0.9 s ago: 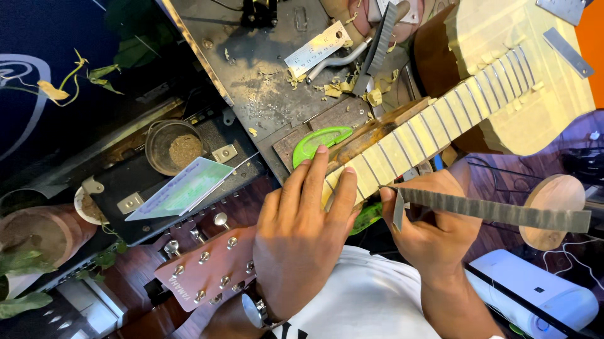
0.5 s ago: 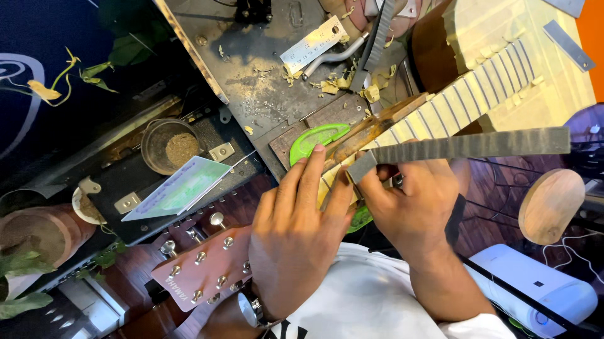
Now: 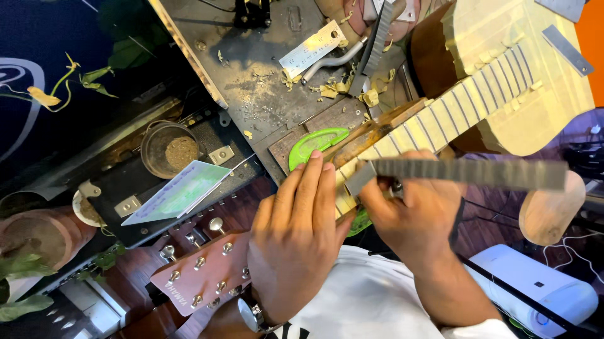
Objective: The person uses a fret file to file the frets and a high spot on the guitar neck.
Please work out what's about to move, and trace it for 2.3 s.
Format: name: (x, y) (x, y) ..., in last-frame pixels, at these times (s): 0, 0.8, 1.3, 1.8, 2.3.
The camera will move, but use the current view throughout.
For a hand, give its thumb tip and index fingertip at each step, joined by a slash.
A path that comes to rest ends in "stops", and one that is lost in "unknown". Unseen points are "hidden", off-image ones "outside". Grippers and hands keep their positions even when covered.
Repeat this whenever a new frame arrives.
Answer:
long dark metal fret file: (458, 171) (466, 201) (458, 168) (436, 159) (468, 214)
left hand: (361, 205)/(337, 178) (363, 209)/(331, 170) stops

